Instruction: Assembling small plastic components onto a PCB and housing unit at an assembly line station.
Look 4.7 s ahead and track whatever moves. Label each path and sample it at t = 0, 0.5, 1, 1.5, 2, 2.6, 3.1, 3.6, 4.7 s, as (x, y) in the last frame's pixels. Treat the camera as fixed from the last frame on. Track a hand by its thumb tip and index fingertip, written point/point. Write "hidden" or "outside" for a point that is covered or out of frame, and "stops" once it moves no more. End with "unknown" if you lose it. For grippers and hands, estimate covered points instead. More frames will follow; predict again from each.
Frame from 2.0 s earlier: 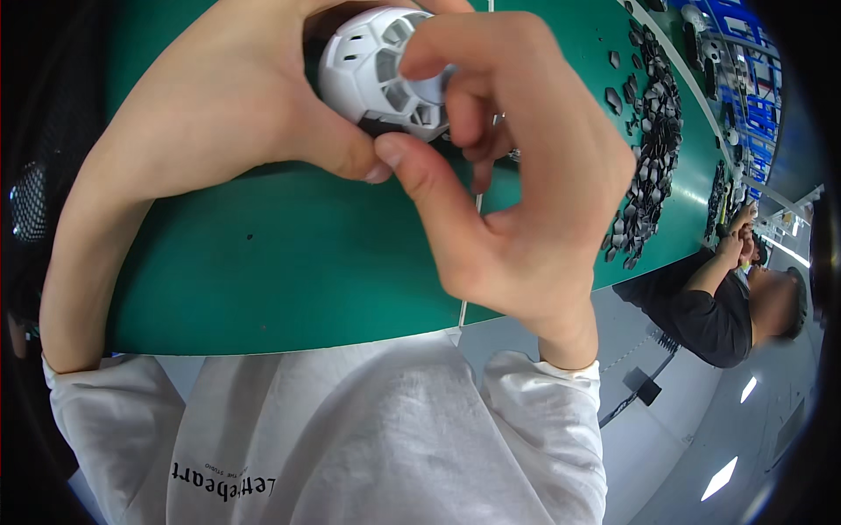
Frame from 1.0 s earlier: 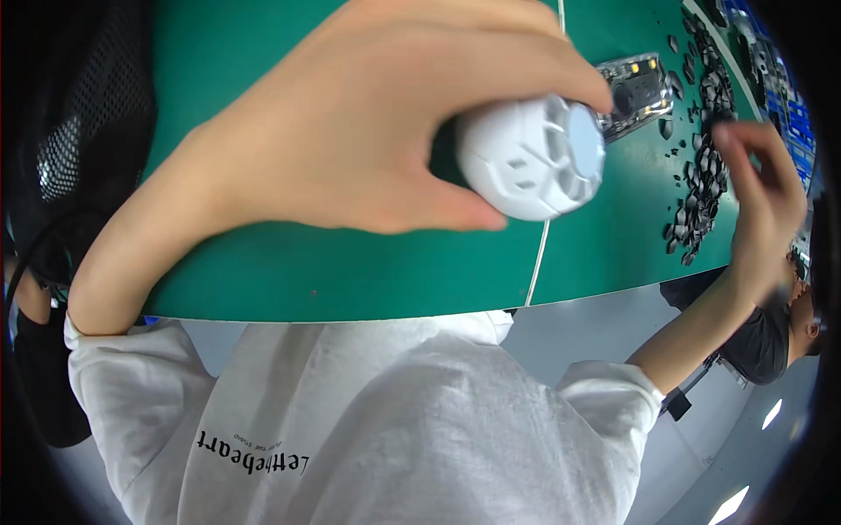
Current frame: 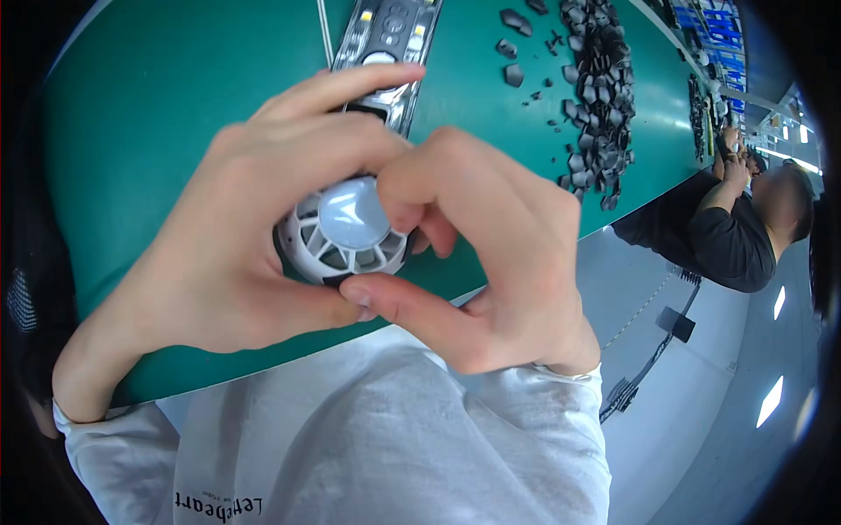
white ball fan with pale blue cap: (352, 217) (356, 173) (374, 175) (431, 157) (500, 114) (533, 95) (556, 62) (545, 61) outside
black pentagon plastic piece: (339, 281) (405, 209) (423, 198) (477, 170) hidden hidden hidden hidden hidden
black pentagon plastic piece: hidden hidden hidden hidden (491, 163) (520, 147) (538, 125) (533, 130) outside
left hand: (355, 298)/(422, 186) (346, 220)/(407, 92) (351, 226)/(422, 111) (367, 213)/(438, 102) (409, 164)/(468, 78) (504, 145)/(531, 76) (487, 94)/(531, 37) (469, 112)/(529, 53) (437, 47)/outside
right hand: (369, 273)/(389, 237) (595, 31)/(600, 25) (596, 30)/(600, 33) (592, 138)/(567, 106) (504, 189)/(521, 169) (522, 164)/(565, 98) (527, 172)/(597, 41) (520, 174)/(589, 39) (640, 18)/(638, 19)

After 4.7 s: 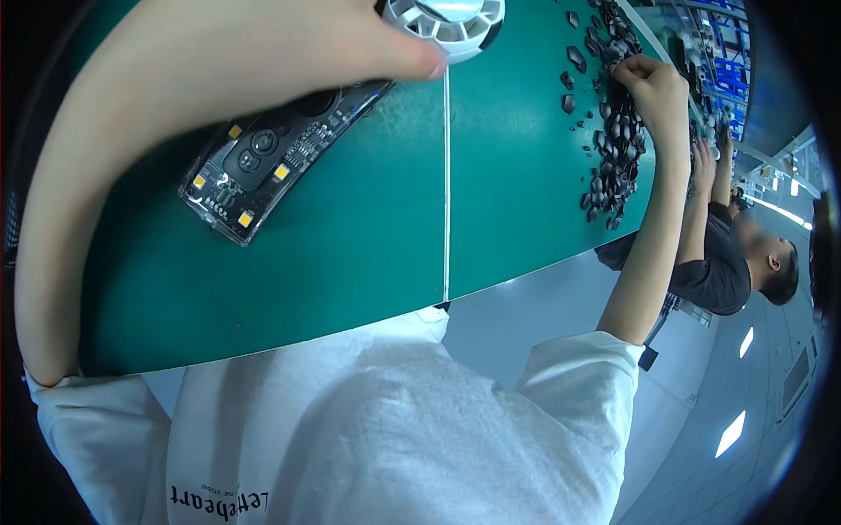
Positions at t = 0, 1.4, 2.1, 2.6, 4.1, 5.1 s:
white ball fan with pale blue cap: (427, 26) hidden outside outside hidden hidden
left hand: (417, 113)/(446, 37) (597, 84)/(650, 41) outside outside outside (436, 15)/outside
right hand: (623, 68)/(623, 68) (606, 94)/(640, 70) (508, 32)/(514, 15) (514, 39)/(546, 4) outside (517, 155)/(538, 64)

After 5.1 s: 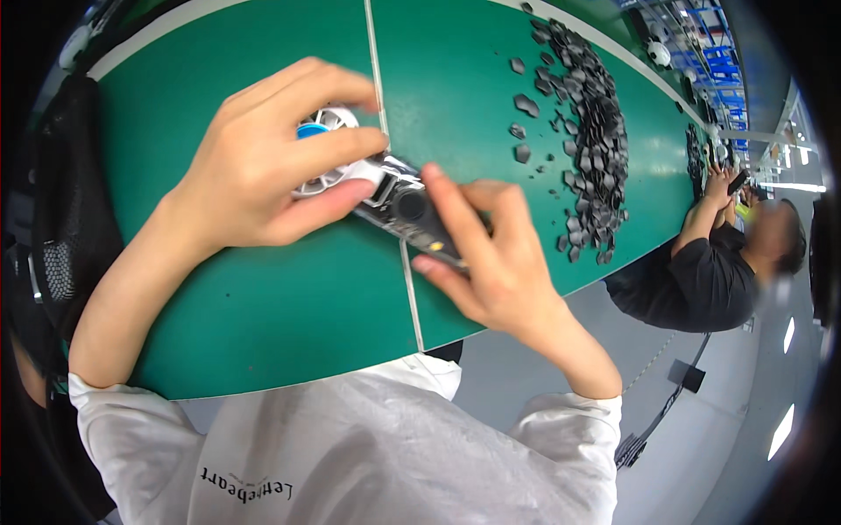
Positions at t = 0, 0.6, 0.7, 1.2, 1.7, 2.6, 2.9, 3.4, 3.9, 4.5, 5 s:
white ball fan with bright blue cap: (357, 168) (349, 159) (348, 156) (350, 161) (351, 163) (338, 173) (306, 202) (303, 156) (321, 166) (319, 216) (309, 218)
black pentagon plastic piece: hidden hidden hidden (375, 189) (364, 199) (352, 213) (314, 238) (310, 189) (319, 201) (315, 241) hidden
left hand: (341, 164)/(374, 129) (347, 165)/(384, 96) (350, 182)/(384, 94) (353, 199)/(375, 121) (346, 190)/(362, 121) (322, 234)/(361, 155) (303, 244)/(352, 172) (293, 207)/(346, 132) (326, 201)/(370, 139) (287, 255)/(326, 183) (300, 258)/(323, 185)
right hand: (437, 245)/(437, 167) (586, 101)/(587, 93) (579, 99)/(580, 92) (401, 191)/(385, 183) (388, 205)/(372, 201) (368, 217)/(375, 200) (362, 219)/(363, 203) (363, 174)/(388, 168) (369, 185)/(372, 176) (580, 102)/(571, 83) (562, 132)/(544, 118)

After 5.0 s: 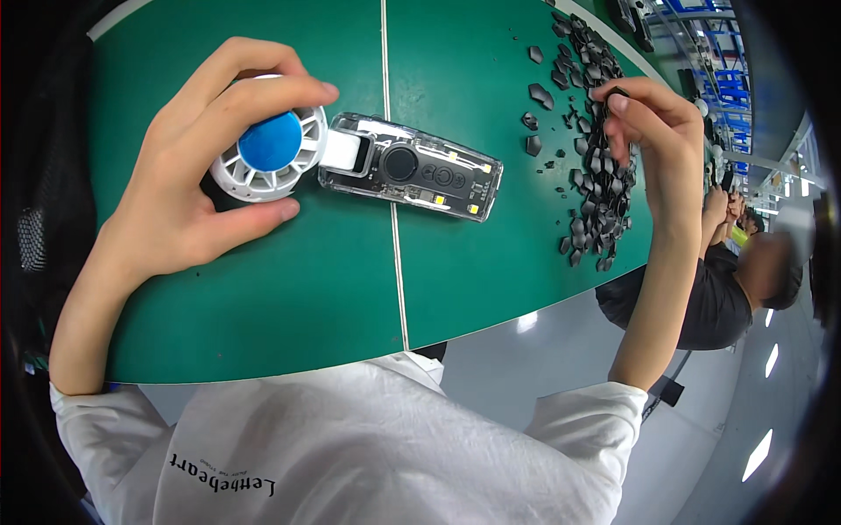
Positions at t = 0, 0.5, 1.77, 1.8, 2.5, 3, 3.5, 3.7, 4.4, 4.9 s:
white ball fan with bright blue cap: (292, 150) (303, 150) (317, 133) (322, 135) (297, 118) (247, 151) (271, 150) (272, 129) (299, 156) (307, 156)
black pentagon plastic piece: (615, 94) (520, 68) (328, 187) (325, 179) (311, 165) (262, 206) (276, 214) (277, 202) (304, 232) (330, 222)
left hand: (273, 206)/(319, 104) (277, 207)/(329, 105) (318, 181)/(346, 64) (320, 182)/(347, 65) (320, 186)/(329, 74) (279, 234)/(288, 104) (289, 235)/(331, 83) (265, 233)/(316, 84) (295, 224)/(328, 102) (281, 217)/(342, 95)
right hand: (614, 103)/(592, 86) (541, 51)/(482, 58) (370, 205)/(357, 178) (354, 208)/(344, 181) (326, 187)/(337, 162) (299, 218)/(306, 194) (274, 229)/(289, 194) (268, 217)/(273, 173) (329, 231)/(307, 222) (350, 249)/(329, 229)

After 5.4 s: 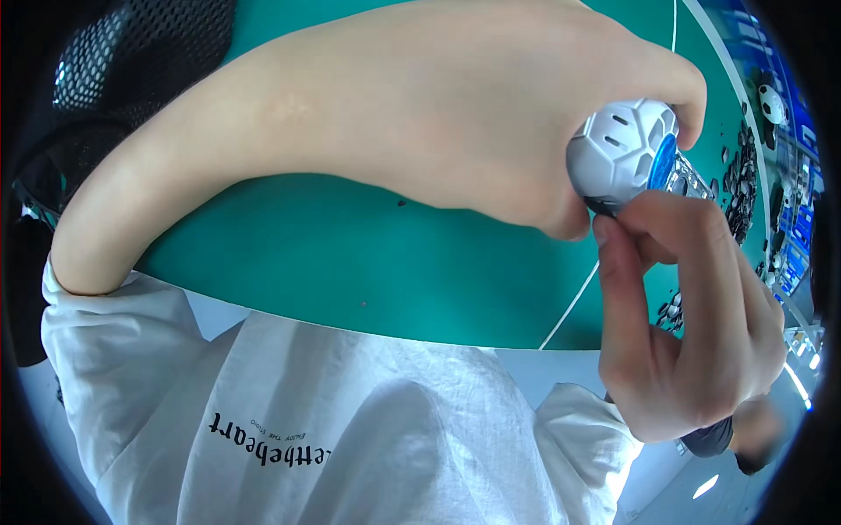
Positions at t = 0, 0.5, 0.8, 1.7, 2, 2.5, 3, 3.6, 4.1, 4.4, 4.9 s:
white ball fan with bright blue cap: (626, 155) (660, 147) (634, 130) (649, 131) (651, 93) (645, 116) (664, 178) (681, 160) (671, 171) (671, 157) (673, 164)
black pentagon plastic piece: (603, 206) (642, 194) (606, 184) (618, 160) (643, 134) (647, 168) hidden hidden (677, 226) (670, 197) (685, 189)
black pentagon plastic piece: hidden hidden hidden hidden (719, 181) (699, 283) (669, 219) (676, 195) (664, 204) (648, 173) (657, 196)
left hand: (590, 205)/(659, 139) (625, 183)/(684, 142) (599, 205)/(681, 135) (588, 171)/(683, 135) (598, 136)/(697, 106) (580, 157)/(684, 123) (615, 197)/(704, 173) (668, 223)/(705, 162) (655, 234)/(695, 169) (635, 209)/(687, 142) (638, 211)/(689, 139)
right hand: (617, 244)/(636, 242) (638, 212)/(675, 197) (621, 207)/(656, 187) (754, 202)/(759, 187) (718, 185)/(725, 179) (688, 287)/(702, 298) (649, 248)/(678, 229) (672, 218)/(703, 192) (659, 221)/(699, 195) (714, 281)/(728, 263) (710, 277)/(712, 272)

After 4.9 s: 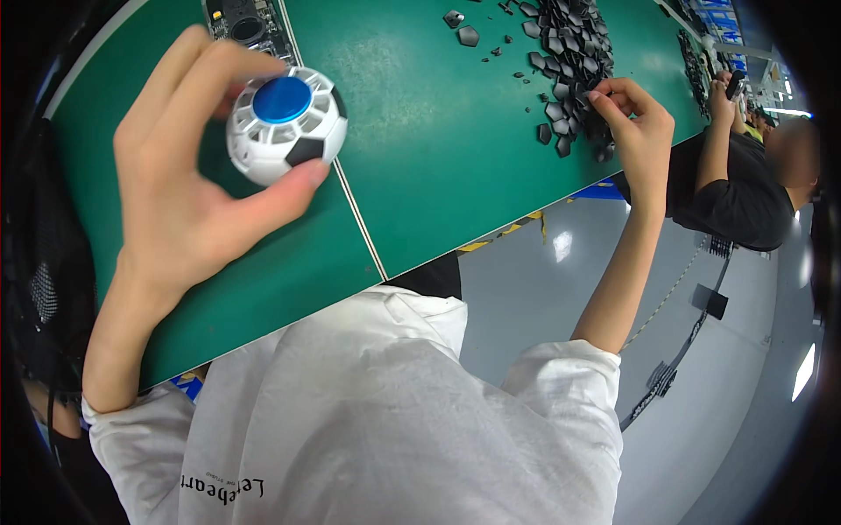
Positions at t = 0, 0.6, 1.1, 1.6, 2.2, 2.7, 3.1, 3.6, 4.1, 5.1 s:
white ball fan with bright blue cap: (284, 115) (288, 98) (294, 120) (282, 128) (331, 118) (312, 114) (283, 148) (305, 149) (278, 151) (304, 120)
black pentagon plastic piece: (305, 151) (331, 95) (352, 110) (337, 115) hidden hidden hidden (353, 143) (319, 142) hidden
black pentagon plastic piece: hidden hidden hidden hidden (323, 174) (331, 160) (289, 203) (313, 186) (280, 189) hidden
left hand: (299, 185)/(281, 76) (285, 172)/(265, 58) (279, 172)/(286, 69) (272, 179)/(267, 83) (335, 172)/(319, 109) (319, 183)/(302, 109) (315, 194)/(285, 125) (303, 228)/(316, 99) (284, 218)/(313, 88) (296, 155)/(304, 135)
right hand: (598, 99)/(597, 92) (591, 95)/(595, 94) (596, 104)/(604, 109) (573, 98)/(567, 77) (361, 165)/(304, 155) (359, 172)/(321, 103) (321, 200)/(283, 173) (542, 101)/(534, 80) (590, 109)/(594, 119) (332, 153)/(336, 157)

